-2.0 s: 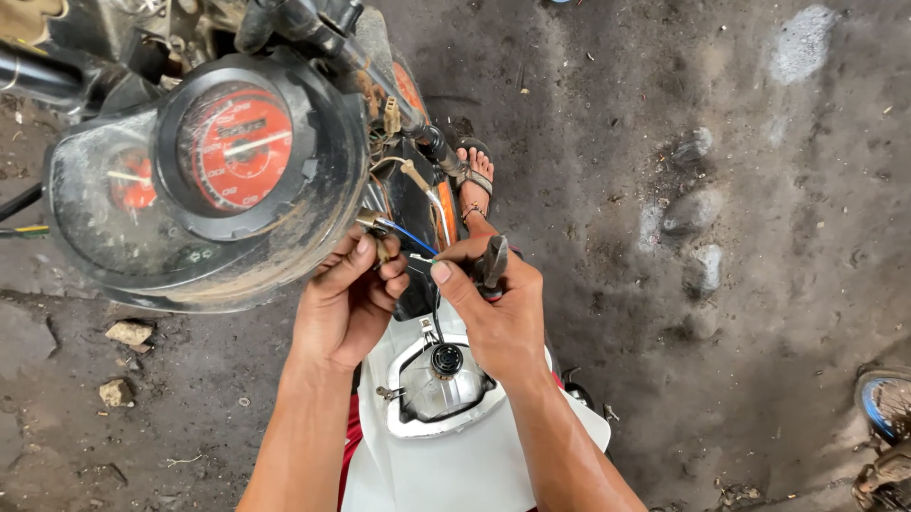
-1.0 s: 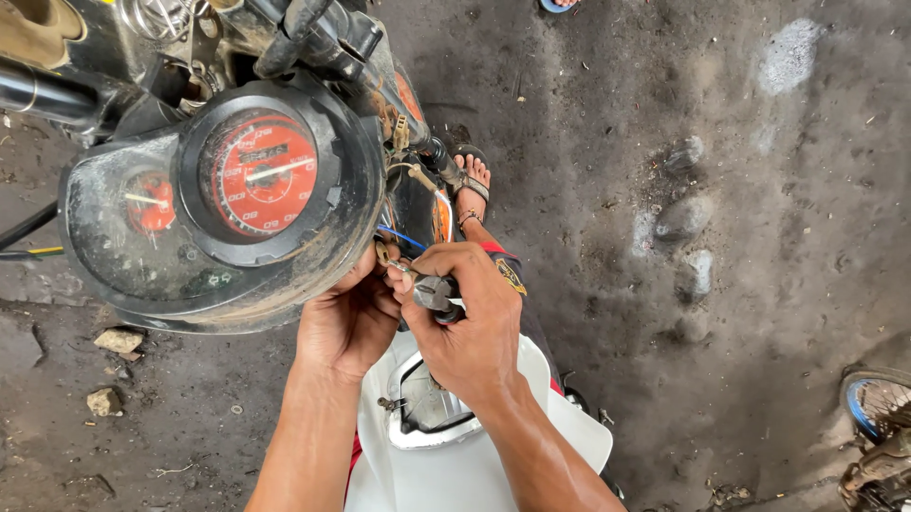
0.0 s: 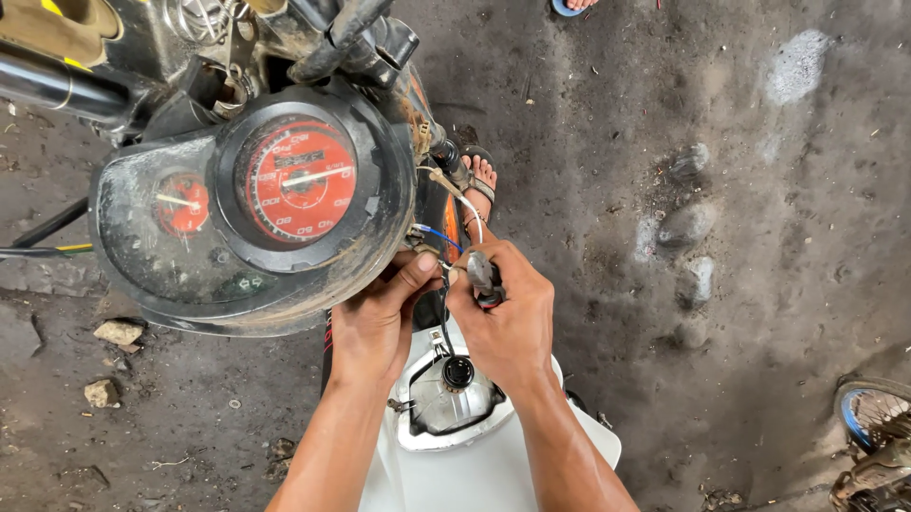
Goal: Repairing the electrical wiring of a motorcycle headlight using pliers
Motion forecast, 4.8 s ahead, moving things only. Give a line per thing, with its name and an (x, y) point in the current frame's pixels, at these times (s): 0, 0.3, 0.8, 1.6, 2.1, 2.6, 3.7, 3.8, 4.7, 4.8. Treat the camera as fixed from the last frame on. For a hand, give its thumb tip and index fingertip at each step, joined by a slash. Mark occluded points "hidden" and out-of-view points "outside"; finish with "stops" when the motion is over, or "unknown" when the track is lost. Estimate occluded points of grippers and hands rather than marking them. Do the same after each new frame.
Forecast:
metal cutting pliers with dark handles: (484, 279) (481, 278) (482, 294) (471, 292) (470, 290) (465, 295) (467, 301) (475, 294) (447, 312) (455, 309)
headlight wire with metal terminal: (446, 266) (444, 268) (433, 271) (435, 269) (436, 266) (434, 267) (436, 271) (433, 265) stops
left hand: (430, 257)/(421, 259) (435, 254)/(418, 255) (401, 252)/(410, 256) (397, 253)/(409, 251) (405, 252)/(413, 252) (405, 250)/(412, 257) (405, 264)/(417, 257) (403, 263)/(418, 254) stops
right hand: (461, 274)/(462, 277) (459, 274)/(457, 277) (441, 273)/(447, 278) (438, 270)/(451, 285) (441, 270)/(452, 279) (438, 278)/(450, 282) (440, 274)/(446, 281) (443, 269)/(446, 278) (424, 269)/(431, 272) (429, 266)/(434, 269)

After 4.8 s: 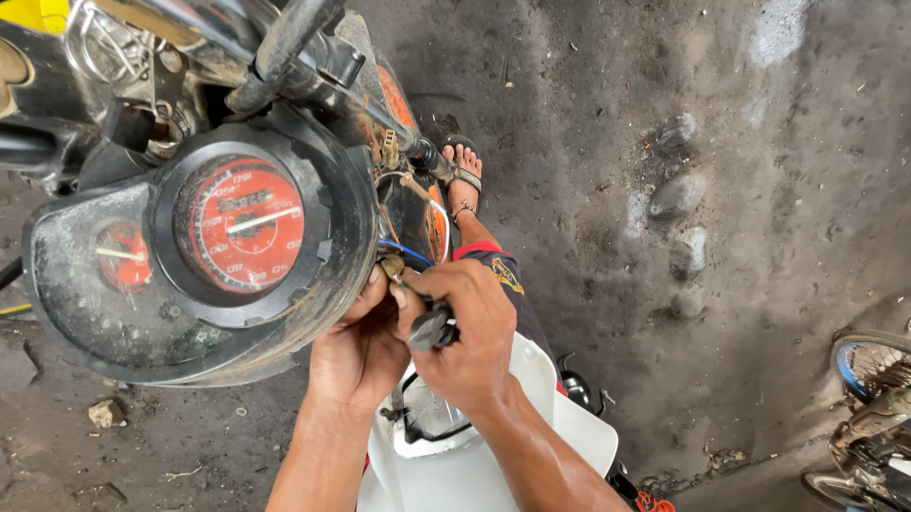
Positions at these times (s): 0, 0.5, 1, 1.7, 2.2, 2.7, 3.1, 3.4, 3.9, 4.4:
metal cutting pliers with dark handles: (434, 329) (428, 314) (450, 277) (399, 303) (437, 286) (425, 299) (427, 319) (430, 316) (420, 320) (428, 310)
headlight wire with metal terminal: (401, 283) (412, 288) (403, 274) (394, 276) (388, 278) (386, 284) (382, 289) (387, 284) (381, 281) hidden
left hand: (379, 271)/(384, 265) (384, 264)/(390, 270) (382, 262)/(397, 247) (361, 272)/(376, 274) (366, 279)/(397, 287) (359, 274)/(391, 294) (357, 275)/(388, 301) (356, 275)/(387, 300) (368, 271)/(378, 280) (379, 278)/(385, 285)
right hand: (404, 286)/(409, 289) (408, 298)/(421, 295) (413, 265)/(413, 274) (384, 282)/(385, 282) (400, 273)/(396, 280) (396, 282)/(395, 292) (386, 292)/(391, 296) (387, 286)/(390, 293) (381, 284)/(391, 296) (395, 283)/(399, 297)

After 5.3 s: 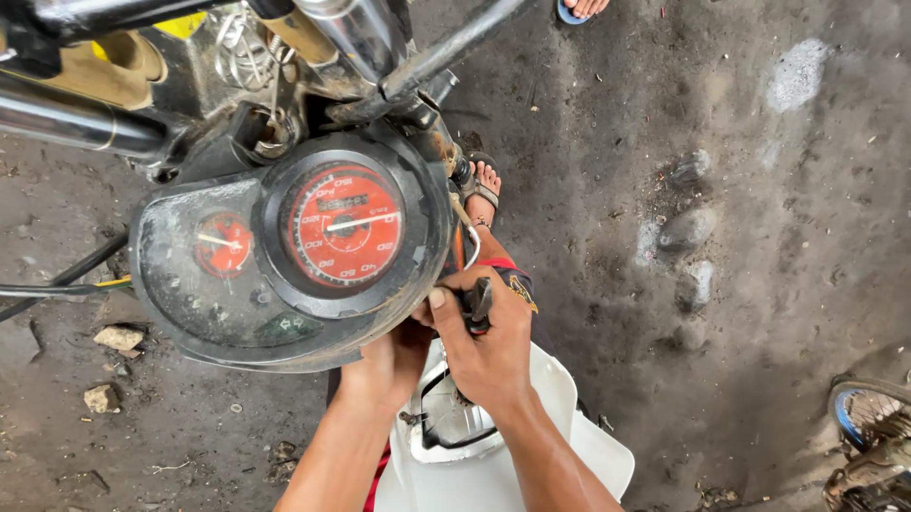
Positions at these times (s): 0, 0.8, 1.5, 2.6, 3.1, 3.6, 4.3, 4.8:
metal cutting pliers with dark handles: (478, 304) (483, 308) (464, 312) hidden hidden hidden (484, 382) (508, 395)
black-handled screwdriver: hidden hidden hidden (246, 200) (265, 202) (122, 411) (454, 366) (471, 376)
left hand: (390, 275)/(410, 305) (377, 271)/(394, 297) (391, 281)/(403, 298) (281, 208)/(273, 198) (287, 200)/(286, 197) (123, 463)/(182, 440) (382, 306)/(405, 294) (404, 276)/(396, 277)

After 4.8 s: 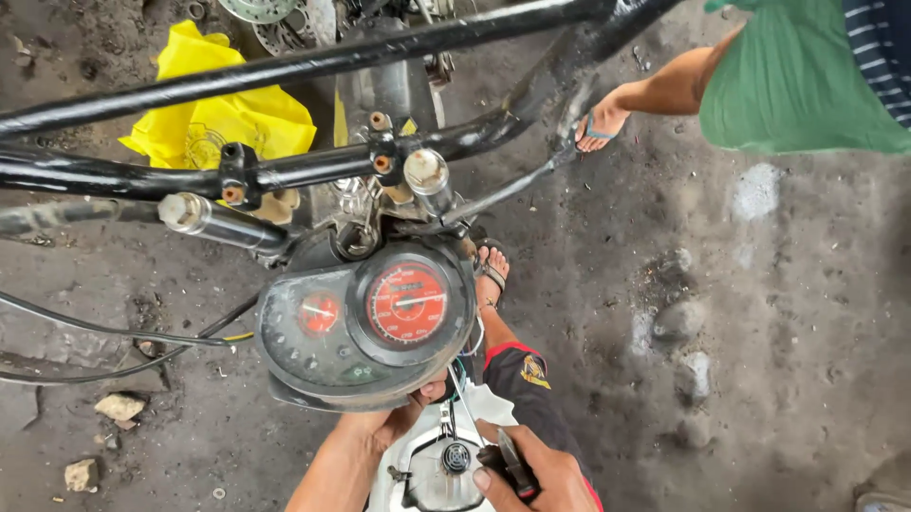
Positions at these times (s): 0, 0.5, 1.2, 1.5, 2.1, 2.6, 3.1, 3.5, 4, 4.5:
metal cutting pliers with dark handles: (514, 464) (520, 441) (524, 417) (516, 415) (494, 422) (436, 428) (459, 425) (514, 423) (550, 376) (459, 376)
black-handled screwdriver: (481, 444) (485, 442) (489, 428) (489, 424) (469, 421) (434, 402) (439, 403) (521, 499) (531, 387) (445, 408)
headlight wire with metal terminal: (458, 375) (461, 380) (453, 389) (458, 379) hidden hidden hidden (454, 398) (451, 402) (448, 414)
left hand: (426, 349)/(419, 349) (440, 363)/(434, 360) (438, 360)/(444, 356) (443, 353)/(449, 349) (436, 363)/(429, 376) (425, 355)/(429, 363) (418, 353)/(418, 355) (421, 360)/(408, 357) (429, 360)/(415, 362) (425, 353)/(413, 352)
right hand: (481, 470)/(479, 427) (483, 456)/(480, 414) (486, 439)/(478, 417) (478, 437)/(481, 405) (460, 442)/(459, 415) (442, 452)/(447, 433) (450, 451)/(454, 418) (492, 461)/(483, 455) (520, 406)/(526, 400) (478, 402)/(464, 397)

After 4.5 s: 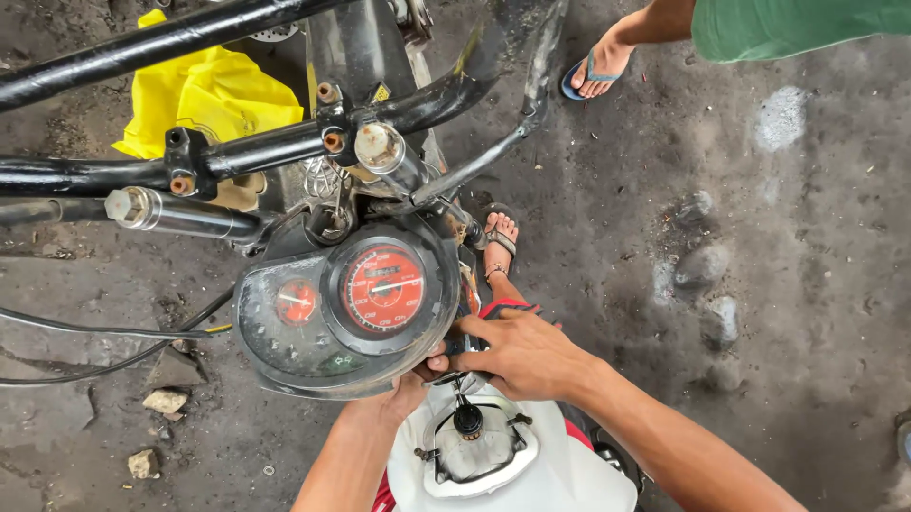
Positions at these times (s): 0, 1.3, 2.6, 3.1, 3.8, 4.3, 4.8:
metal cutting pliers with dark handles: (464, 343) hidden (486, 351) (481, 348) (485, 345) stops
black-handled screwdriver: (453, 375) hidden (459, 334) (457, 334) (461, 333) stops
headlight wire with metal terminal: (457, 381) (462, 381) (459, 341) stops
left hand: (428, 323)/(416, 323) (397, 329)/(392, 320) (416, 327)/(416, 318) (421, 329)/(418, 320) (428, 328)/(424, 319) (430, 331)/(429, 321) (433, 335)/(432, 324)
right hand: (486, 367)/(470, 363) (464, 341)/(471, 348) (460, 342)/(467, 334) (464, 344)/(468, 337) (471, 343)/(471, 334) (473, 340)/(471, 333) (470, 335)/(469, 331)

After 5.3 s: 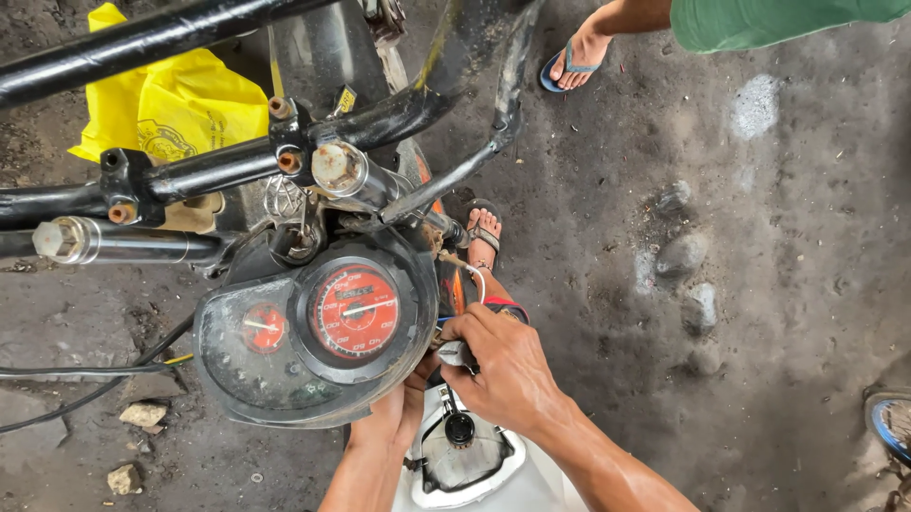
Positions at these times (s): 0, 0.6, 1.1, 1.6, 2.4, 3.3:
metal cutting pliers with dark handles: (457, 356) (469, 358) (485, 366) (468, 382) (467, 387) (462, 389)
left hand: (407, 334)/(403, 332) (410, 332)/(402, 328) (404, 329)/(422, 322) (417, 335)/(419, 331) (427, 341)/(422, 328) (425, 340)/(422, 327)

